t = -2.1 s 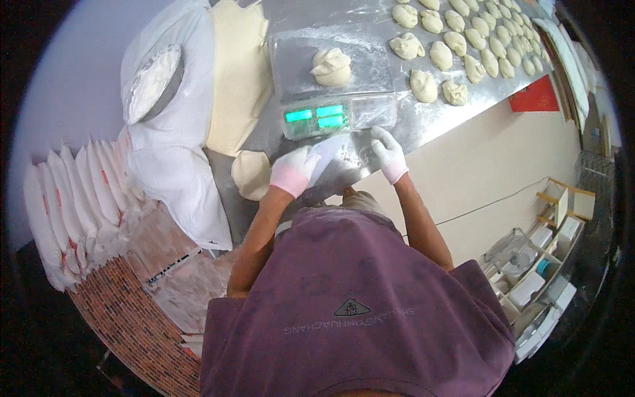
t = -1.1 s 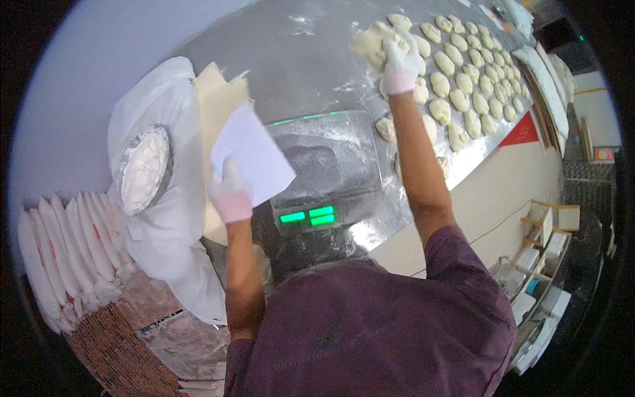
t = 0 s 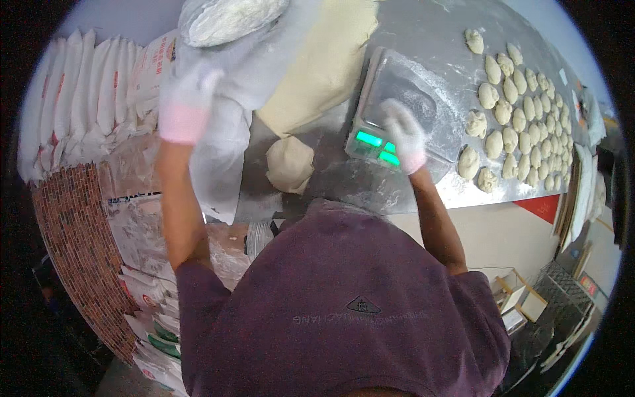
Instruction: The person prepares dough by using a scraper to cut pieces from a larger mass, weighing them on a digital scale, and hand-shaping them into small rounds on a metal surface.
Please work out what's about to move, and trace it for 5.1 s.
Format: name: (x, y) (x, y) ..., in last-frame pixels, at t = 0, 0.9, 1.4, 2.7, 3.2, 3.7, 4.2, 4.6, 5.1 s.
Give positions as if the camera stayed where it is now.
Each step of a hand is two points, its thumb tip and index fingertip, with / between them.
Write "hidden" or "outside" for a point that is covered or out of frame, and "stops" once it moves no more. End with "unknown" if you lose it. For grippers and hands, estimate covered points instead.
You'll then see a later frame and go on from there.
white plastic dough scraper: (203, 87) (279, 133) (314, 157) (316, 128) (285, 184) (311, 184) (318, 154) (287, 146) (310, 80)
plump dough portion: hidden (308, 170) (362, 148) (394, 95) (394, 95) (394, 95) (397, 106) (414, 127) (414, 127)
left hand: (201, 77)/(201, 69) (266, 130)/(265, 120) (281, 155)/(281, 146) (301, 115)/(296, 108) (262, 190)/(258, 188) (291, 168)/(289, 163) (291, 134)/(290, 136) (258, 128)/(262, 124) (281, 69)/(291, 59)
right hand: (374, 123)/(374, 106) (318, 181)/(321, 165) (350, 150)/(351, 133) (365, 165)/(368, 153) (323, 186)/(319, 180) (311, 188)/(314, 184) (388, 105)/(390, 97) (415, 159)/(425, 146) (405, 143)/(418, 128)

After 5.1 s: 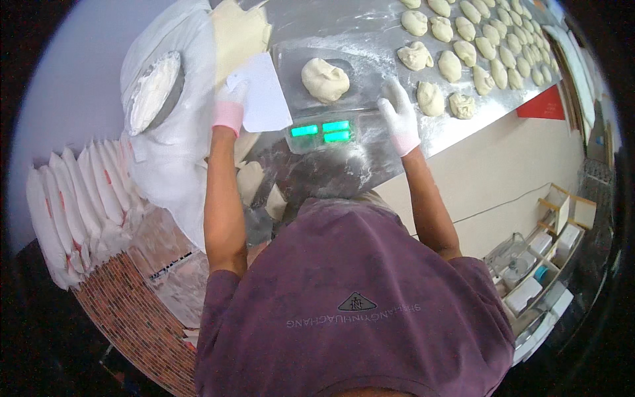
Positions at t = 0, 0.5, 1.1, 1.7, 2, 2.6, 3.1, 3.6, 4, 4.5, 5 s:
white plastic dough scraper: (259, 94) (316, 116) (316, 154) (264, 138) (308, 92) (224, 144) (235, 205) (264, 175) (269, 207) (249, 186) (248, 192)
plump dough portion: (324, 80) (324, 80) (324, 80) (324, 80) (333, 82) (375, 14) (369, 21) stops
irregular dough lump: (250, 181) (250, 181) (250, 181) (250, 181) (250, 181) (250, 181) (250, 181) (258, 206) (266, 208) (330, 102) (323, 104)
left hand: (229, 98)/(234, 85) (306, 98)/(299, 99) (288, 151)/(294, 144) (229, 135)/(231, 132) (269, 81)/(276, 76) (193, 152)/(188, 142) (216, 205)/(216, 201) (245, 188)/(245, 180) (256, 206)/(253, 198) (215, 197)/(216, 189) (217, 192)/(220, 185)
right hand: (370, 104)/(377, 85) (351, 131)/(344, 123) (335, 138)/(333, 142) (355, 121)/(355, 102) (343, 105)/(362, 82) (370, 24)/(380, 12) (301, 147)/(295, 135) (289, 180)/(288, 168) (290, 201)/(279, 172) (330, 105)/(326, 81) (347, 126)/(352, 106)

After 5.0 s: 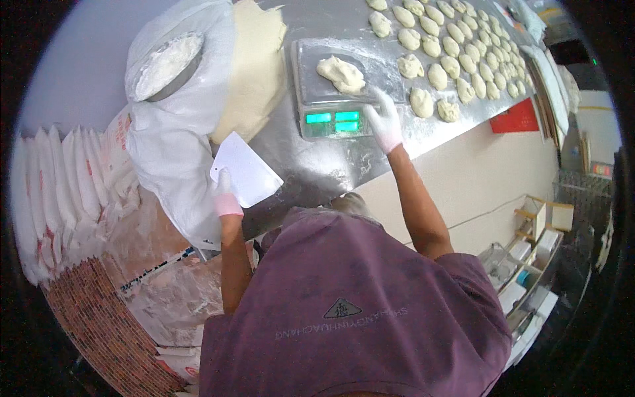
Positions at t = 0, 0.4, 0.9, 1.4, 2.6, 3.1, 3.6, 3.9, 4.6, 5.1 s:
white plastic dough scraper: (245, 171) (262, 152) (271, 106) (329, 86) (272, 55) (281, 110) (206, 96) (182, 148) (213, 160) (245, 118)
irregular dough lump: (341, 74) (341, 74) (341, 74) (387, 80) (353, 4) stops
large dough mass: (254, 69) (254, 69) (254, 69) (254, 69) (254, 69) (247, 65) (242, 74) stops
left hand: (212, 166)/(214, 163) (230, 145)/(232, 144) (243, 98)/(243, 92) (305, 81)/(307, 74) (263, 51)/(254, 55) (264, 110)/(256, 113) (178, 103)/(185, 102) (158, 154)/(156, 151) (190, 156)/(193, 153) (227, 124)/(226, 118)
right hand: (350, 111)/(356, 93) (367, 166)/(369, 155) (350, 129)/(353, 114) (372, 75)/(369, 66) (252, 92)/(271, 78) (257, 150)/(266, 144) (291, 179)/(295, 161) (225, 156)/(229, 128) (256, 168)/(258, 142) (261, 178)/(266, 152)

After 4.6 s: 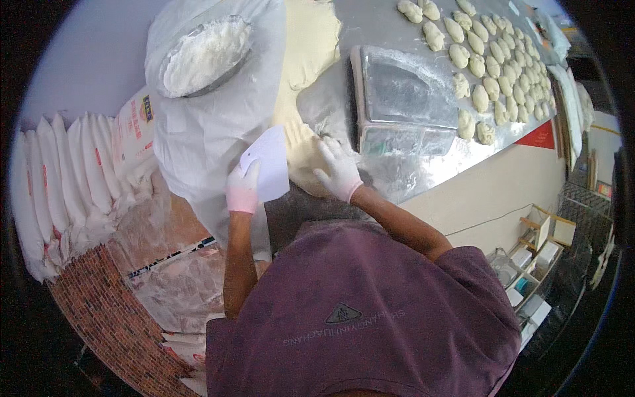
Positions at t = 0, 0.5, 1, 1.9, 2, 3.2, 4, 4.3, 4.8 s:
white plastic dough scraper: (266, 165) (305, 123) (313, 165) (331, 175) (329, 180) (308, 172) (327, 190) (334, 182) (313, 161)
oblong dough portion: hidden hidden (326, 172) (391, 87) (388, 85) (399, 90) (399, 90) (399, 90) (393, 88)
left hand: (241, 159)/(240, 155) (287, 129)/(281, 120) (301, 164)/(291, 163) (298, 174)/(295, 168) (296, 176)/(294, 171) (286, 158)/(279, 160) (309, 186)/(305, 178) (311, 174)/(308, 165) (282, 157)/(278, 150)
right hand: (303, 172)/(307, 144) (307, 182)/(315, 156) (330, 187)/(334, 167) (390, 98)/(384, 76) (390, 99)/(384, 78) (355, 174)/(350, 162) (335, 171)/(334, 172) (344, 163)/(342, 164) (402, 106)/(399, 93)

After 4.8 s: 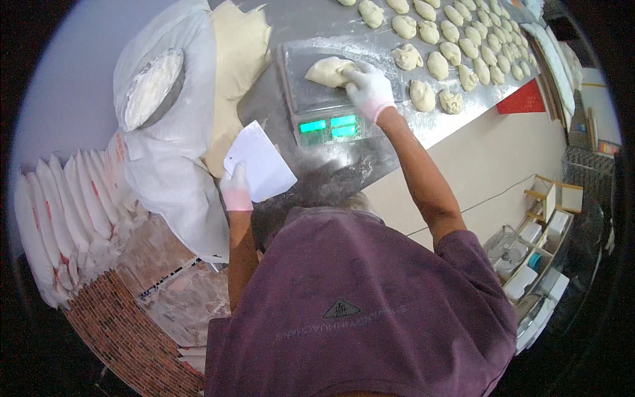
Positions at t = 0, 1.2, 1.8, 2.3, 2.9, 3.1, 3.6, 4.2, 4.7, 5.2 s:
white plastic dough scraper: (260, 162) (348, 91) (214, 171) (250, 144) (227, 166) (210, 179) (268, 188) (244, 175) (252, 161) (309, 102)
oblong dough portion: (330, 72) (376, 81) outside stops
chunky dough portion: hidden hidden hidden (262, 166) (277, 170) (272, 172) (291, 160) (338, 69) stops
left hand: (228, 163)/(227, 156) (323, 79)/(326, 73) (182, 171)/(183, 166) (234, 142)/(229, 140) (206, 167)/(205, 159) (192, 188)/(192, 182) (245, 184)/(244, 177) (206, 177)/(210, 172) (220, 164)/(219, 156) (287, 92)/(282, 87)
right hand: (343, 88)/(337, 76) (356, 80)/(367, 65) (317, 28)/(319, 14) (254, 163)/(255, 150) (290, 180)/(289, 158) (277, 184)/(275, 155) (279, 176)/(279, 151) (329, 91)/(328, 68) (360, 152)/(364, 136) (349, 151)/(347, 137)

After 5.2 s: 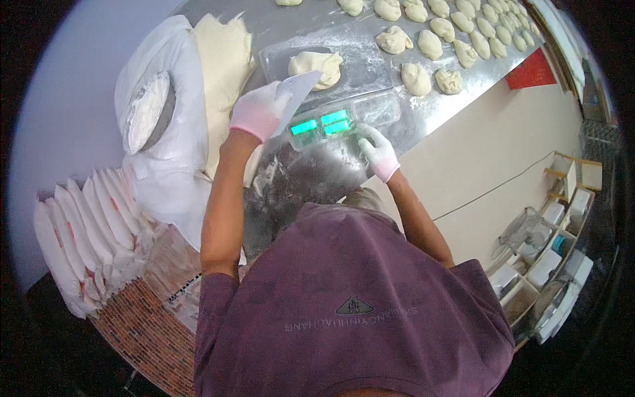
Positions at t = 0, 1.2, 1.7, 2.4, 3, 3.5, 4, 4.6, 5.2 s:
white plastic dough scraper: (295, 99) (253, 187) (294, 158) (320, 82) (264, 175) (276, 145) (353, 93) (243, 141) (215, 156)
chunky dough portion: (316, 68) (316, 68) (316, 68) (316, 68) (316, 68) (316, 68) (367, 71) outside (303, 7)
left hand: (270, 93)/(267, 88) (227, 182)/(227, 180) (273, 153)/(273, 145) (301, 67)/(296, 67) (243, 177)/(241, 169) (245, 144)/(245, 139) (328, 78)/(326, 77) (214, 148)/(210, 143) (198, 163)/(195, 160)
right hand: (348, 143)/(346, 129) (304, 175)/(299, 163) (332, 164)/(328, 156) (355, 119)/(351, 111) (305, 170)/(297, 160) (357, 117)/(364, 98) (390, 83)/(388, 76) (342, 4)/outside (256, 142)/(250, 127)

